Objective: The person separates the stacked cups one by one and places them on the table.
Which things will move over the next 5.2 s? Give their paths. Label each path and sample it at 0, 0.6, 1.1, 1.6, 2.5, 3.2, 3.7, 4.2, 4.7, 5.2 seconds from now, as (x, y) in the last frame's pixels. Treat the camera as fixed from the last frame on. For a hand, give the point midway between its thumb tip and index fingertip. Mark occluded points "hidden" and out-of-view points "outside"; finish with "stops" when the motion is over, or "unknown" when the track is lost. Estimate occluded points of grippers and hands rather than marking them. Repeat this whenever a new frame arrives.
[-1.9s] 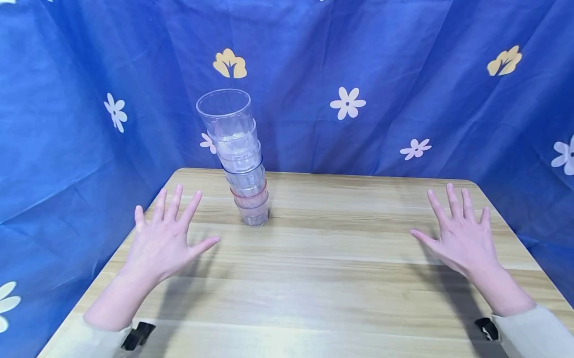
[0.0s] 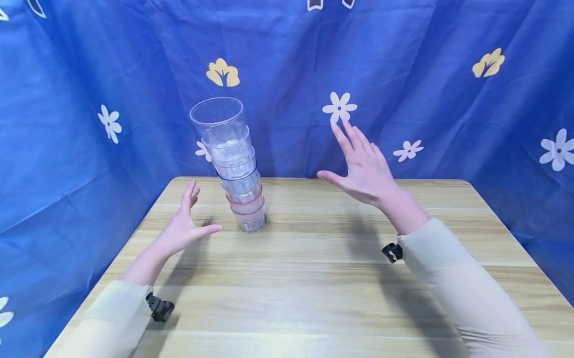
smooth clear glass cup: (222, 127) (222, 127) (222, 127) (222, 127) (222, 126) (222, 126) (214, 100) (240, 96) (300, 119) (326, 156)
left hand: (190, 203) (206, 206) (222, 208) (227, 208) stops
right hand: (311, 147) (290, 134) (270, 123) (246, 116) (215, 119) (214, 117) (211, 93) (236, 89) (292, 109) (316, 150)

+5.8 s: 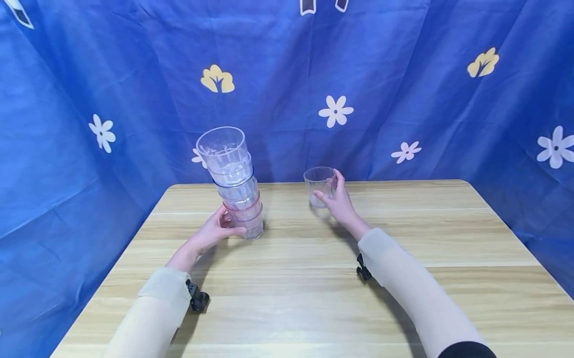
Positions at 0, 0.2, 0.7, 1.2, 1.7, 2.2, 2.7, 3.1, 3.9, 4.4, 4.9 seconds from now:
smooth clear glass cup: (320, 187) (320, 190) (317, 198) stops
right hand: (311, 180) (311, 182) (305, 189) (307, 195) (307, 196) (311, 183) (303, 164) (279, 152) (227, 148) (214, 149) (213, 148)

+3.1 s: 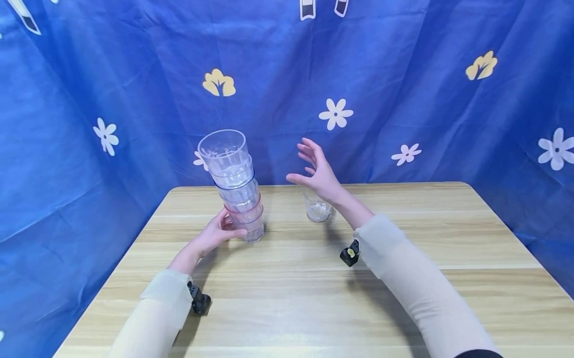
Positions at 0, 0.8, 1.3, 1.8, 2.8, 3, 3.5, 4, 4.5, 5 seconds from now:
faceted clear glass cup: (226, 156) (226, 156) (226, 156) (226, 156) (226, 151) (227, 144) (244, 130) (292, 134) (339, 146) (353, 179)
right hand: (279, 153) (228, 150) (215, 151) (214, 150) (216, 143) (218, 136) (236, 123) (283, 128) (330, 140) (343, 173)

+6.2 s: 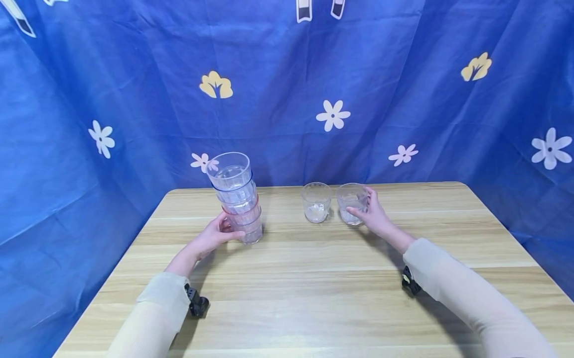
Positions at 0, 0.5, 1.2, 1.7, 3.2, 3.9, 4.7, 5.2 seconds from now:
ribbed clear glass cup: (231, 176) (231, 176) (231, 176) (231, 176) (231, 176) (231, 176) (230, 172) (234, 153)
right hand: (342, 198) (339, 200) (338, 199) (338, 180) (228, 170) (218, 171) (217, 165) (224, 144)

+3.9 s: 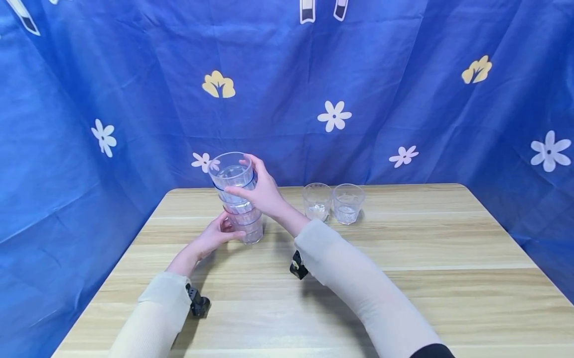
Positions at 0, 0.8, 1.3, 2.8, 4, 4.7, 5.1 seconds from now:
ribbed clear glass cup: (233, 175) (233, 171) (237, 152) (369, 168) (386, 204) (380, 205) (379, 205)
right hand: (220, 170) (220, 164) (227, 144) (360, 163) (377, 196) (371, 200) (371, 201)

